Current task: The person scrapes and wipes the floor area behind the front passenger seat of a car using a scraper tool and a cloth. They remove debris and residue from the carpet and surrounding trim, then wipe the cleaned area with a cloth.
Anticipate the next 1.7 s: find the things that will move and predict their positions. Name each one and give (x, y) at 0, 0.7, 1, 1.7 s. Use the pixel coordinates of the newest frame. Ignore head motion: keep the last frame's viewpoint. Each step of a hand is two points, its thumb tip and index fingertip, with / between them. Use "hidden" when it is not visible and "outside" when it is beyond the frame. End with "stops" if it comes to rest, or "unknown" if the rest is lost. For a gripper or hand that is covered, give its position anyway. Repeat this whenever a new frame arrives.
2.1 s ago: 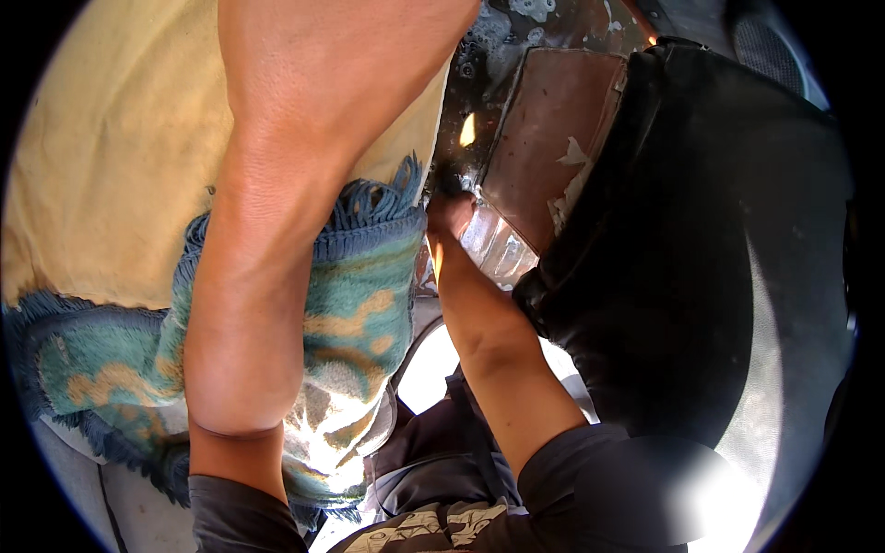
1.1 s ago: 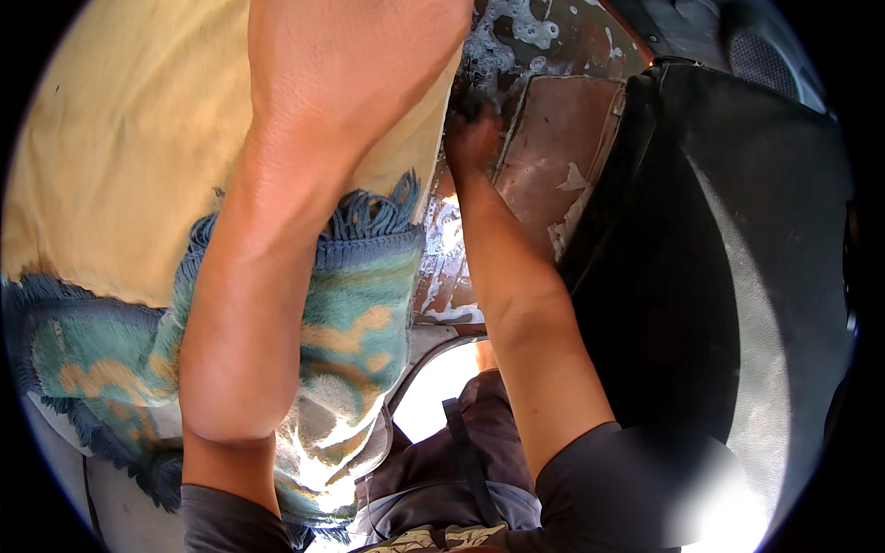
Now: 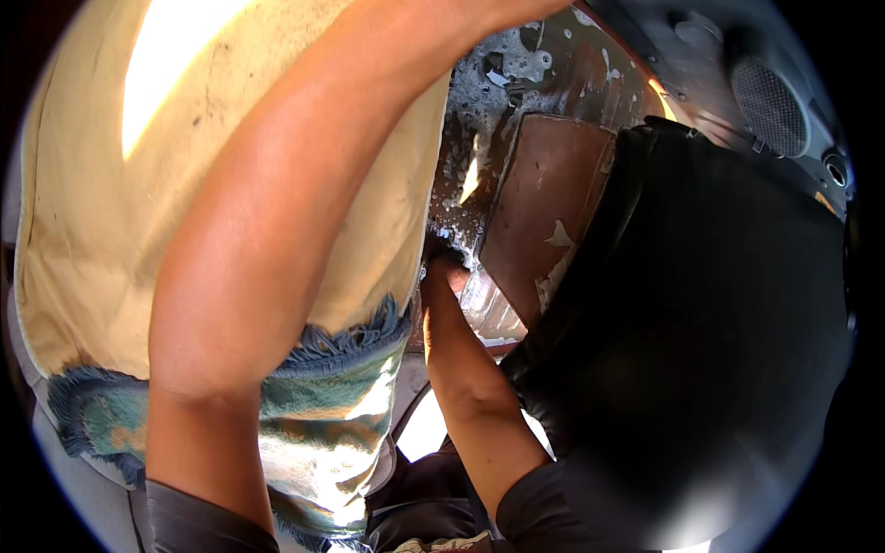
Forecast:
dark gray cleaning cloth: (438, 249) (578, 52) (608, 50) (560, 60)
right hand: (465, 255)/(461, 267) (585, 61)/(600, 73) (606, 47)/(619, 61) (575, 62)/(578, 66)

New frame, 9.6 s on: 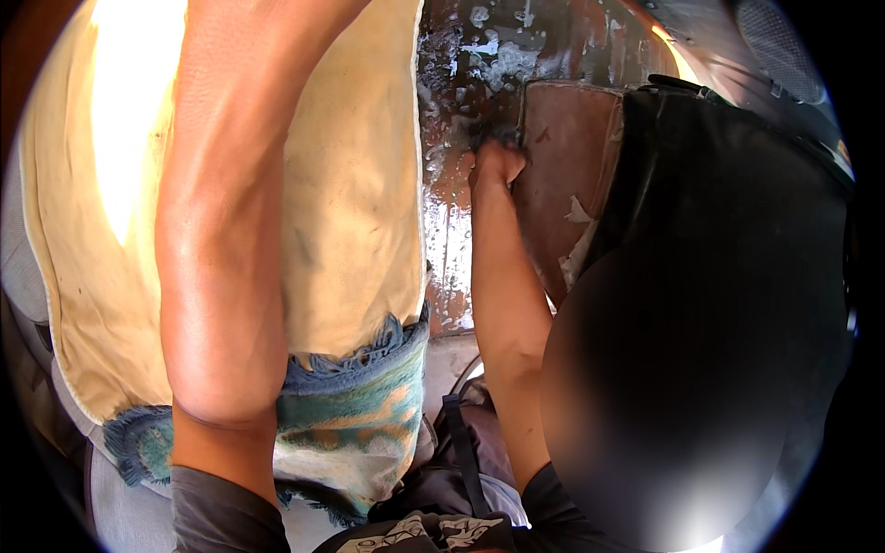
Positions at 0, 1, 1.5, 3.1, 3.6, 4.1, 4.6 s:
dark gray cleaning cloth: (492, 135) (459, 227) (471, 180) (450, 245) (468, 256) (447, 294) (483, 366)
right hand: (487, 140)/(496, 139) (462, 245)/(472, 237) (473, 182)/(481, 184) (451, 266)/(472, 249) (464, 270)/(485, 256) (438, 313)/(457, 300) (477, 377)/(488, 367)

